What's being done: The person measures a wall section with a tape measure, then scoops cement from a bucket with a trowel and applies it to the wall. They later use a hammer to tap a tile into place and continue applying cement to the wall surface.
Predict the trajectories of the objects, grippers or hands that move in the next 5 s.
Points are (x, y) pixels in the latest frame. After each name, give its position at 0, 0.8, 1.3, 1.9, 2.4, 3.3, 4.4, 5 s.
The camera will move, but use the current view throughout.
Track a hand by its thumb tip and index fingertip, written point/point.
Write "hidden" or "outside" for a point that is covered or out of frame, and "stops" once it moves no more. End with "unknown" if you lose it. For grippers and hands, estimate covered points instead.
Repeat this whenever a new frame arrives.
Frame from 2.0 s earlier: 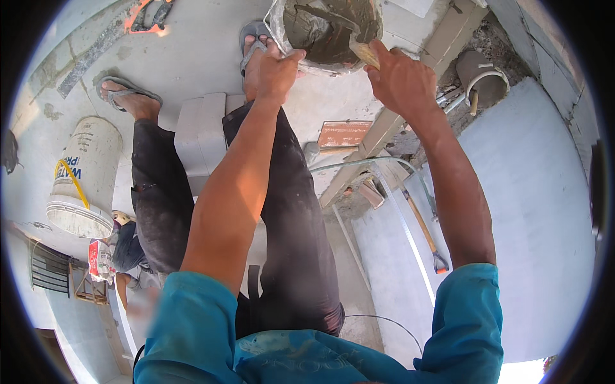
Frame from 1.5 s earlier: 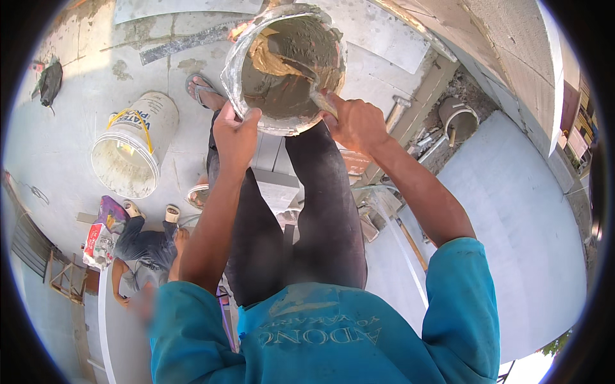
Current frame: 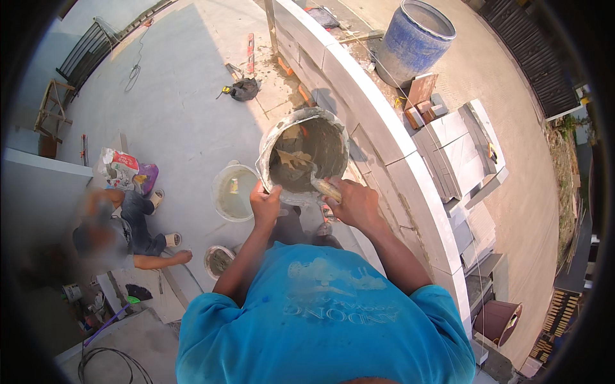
small mortar bucket: (305, 154) (247, 107) (211, 80) (187, 74) (202, 67) (210, 70) stops
wooden-handled trowel: (313, 175) (262, 126) (222, 107) (201, 72) (212, 67) hidden (217, 66) (217, 66)
claw hammer with orange and black handle: (234, 73) (234, 73) (234, 73) (234, 73) (234, 73) hidden (245, 80) (234, 33)
left hand: (278, 186)/(277, 180) (237, 134)/(235, 129) (213, 116)/(209, 115) (183, 94)/(181, 98) (198, 78)/(197, 81) (223, 91)/(224, 95) (213, 92)/(212, 95) (225, 43)/(226, 46)
right hand: (325, 199)/(330, 180) (264, 88)/(267, 87) (226, 70)/(221, 63) (285, 63)/(290, 66) (254, 80)/(256, 82) (253, 98)/(256, 99) (248, 81)/(249, 86) (226, 42)/(231, 44)

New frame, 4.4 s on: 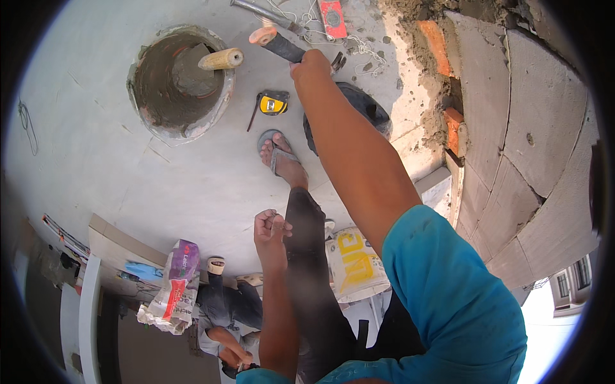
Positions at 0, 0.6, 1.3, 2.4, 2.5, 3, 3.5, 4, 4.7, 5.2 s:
claw hammer with orange and black handle: (303, 56) (490, 350) (555, 307) hidden hidden hidden hidden hidden hidden hidden
left hand: (280, 216)/(275, 213) (430, 335)/(426, 317) (552, 312)/(553, 329) unknown
right hand: (308, 53)/(307, 61) (439, 345)/(448, 326) (542, 305)/(542, 290) unknown

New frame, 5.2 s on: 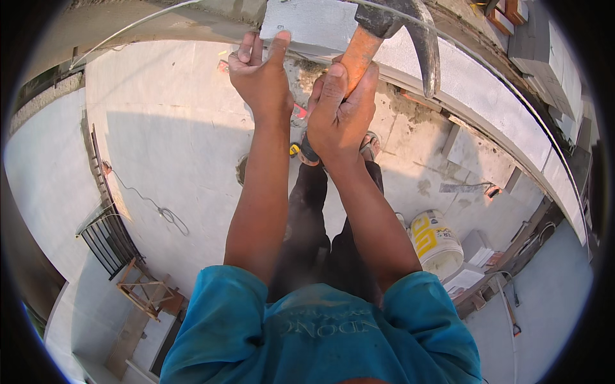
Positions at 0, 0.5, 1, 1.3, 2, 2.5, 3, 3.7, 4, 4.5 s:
claw hammer with orange and black handle: (354, 65) (329, 54) (315, 57) (330, 59) (313, 59) (328, 58) (336, 67) (359, 114) (343, 96) (337, 99)
small metal nail: hidden hidden hidden hidden hidden hidden hidden (259, 22) (268, 14) (277, 16)
left hand: (288, 38)/(253, 49) (281, 39)/(252, 42) (291, 37)/(254, 47) (292, 35)/(256, 42) (287, 36)/(255, 45) (289, 37)/(256, 44) (268, 42)/(251, 44) (259, 28)/(249, 22) (265, 21)/(261, 15) (271, 21)/(271, 16)
right hand: (322, 66)/(329, 60) (313, 57)/(322, 56) (305, 57)/(314, 57) (308, 57)/(316, 59) (300, 58)/(309, 59) (311, 57)/(315, 59) (320, 68)/(317, 74) (341, 119)/(337, 123) (323, 101)/(324, 103) (315, 101)/(322, 100)

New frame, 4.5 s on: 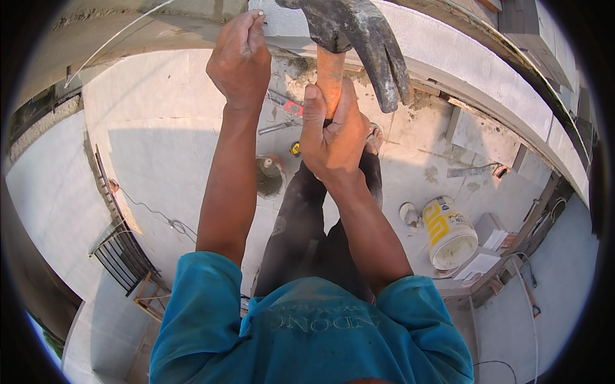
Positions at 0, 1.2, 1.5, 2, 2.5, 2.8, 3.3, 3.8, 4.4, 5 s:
claw hammer with orange and black handle: (330, 86) (329, 84) (296, 75) (309, 70) (318, 85) (333, 92) (299, 72) (302, 68) (352, 132) (343, 138)
left hand: (257, 19)/(256, 14) (260, 30)/(249, 21) (282, 38)/(234, 34) (275, 38)/(239, 37) (279, 36)/(241, 36) (280, 36)/(244, 35) (279, 39)/(243, 39) (281, 34)/(243, 32) (283, 37)/(250, 39) (316, 218)/(315, 217)
right hand: (307, 91)/(316, 90) (305, 86)/(311, 87) (291, 78)/(299, 79) (299, 79)/(299, 79) (303, 83)/(308, 80) (298, 80)/(299, 80) (289, 78)/(296, 75) (289, 69)/(293, 71) (349, 135)/(353, 128) (354, 144)/(355, 133)

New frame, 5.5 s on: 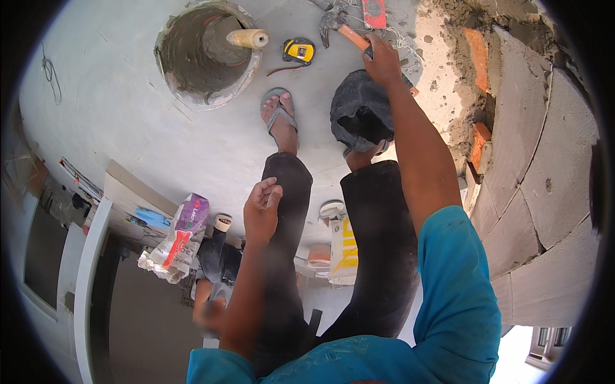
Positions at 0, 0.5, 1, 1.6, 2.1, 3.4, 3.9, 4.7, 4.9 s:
small plastic cup with yellow rim: hidden hidden hidden (342, 241) (342, 234) hidden (568, 295) (512, 318) (527, 312)
left hand: (278, 188)/(273, 179) (249, 202)/(245, 193) (195, 192)/(196, 174) (215, 199)/(211, 186) (278, 259)/(274, 250) (284, 279)/(282, 259) (263, 264)/(257, 245) (330, 272)/(330, 248) (357, 277)/(358, 263)
right hand: (364, 54)/(366, 36) (356, 95)/(368, 83) (289, 203)/(294, 196) (343, 249)/(335, 244) (340, 231)/(338, 232) unknown

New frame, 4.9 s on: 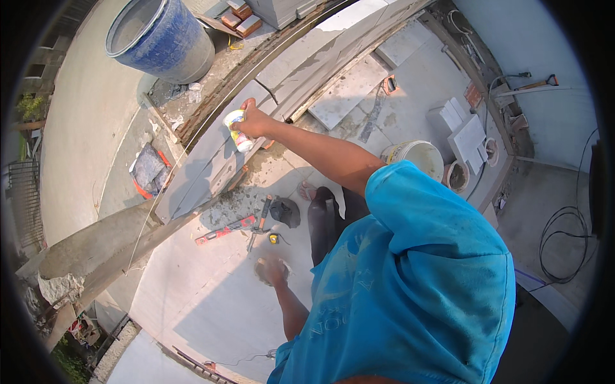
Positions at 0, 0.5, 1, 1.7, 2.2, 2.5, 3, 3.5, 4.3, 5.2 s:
small plastic cup with yellow rim: (238, 131) (374, 66) (393, 177) (406, 170) (378, 100) (297, 71) (380, 18) (380, 2) (179, 168) (400, 174)
left hand: (275, 258)/(274, 256) (272, 248)/(271, 246) (276, 259)/(273, 260) (295, 216)/(291, 216) (289, 217)/(287, 214) (272, 229)/(271, 227) (300, 225)/(298, 225) (307, 230)/(304, 229) (305, 274)/(303, 273) (306, 277)/(303, 276)
right hand: (231, 127)/(243, 107) (370, 59)/(382, 58) (391, 177)/(398, 175) (401, 174)/(405, 173) (376, 111)/(386, 105) (300, 81)/(307, 67) (374, 12)/(383, 4) outside (183, 162)/(166, 158) (403, 175)/(405, 171)

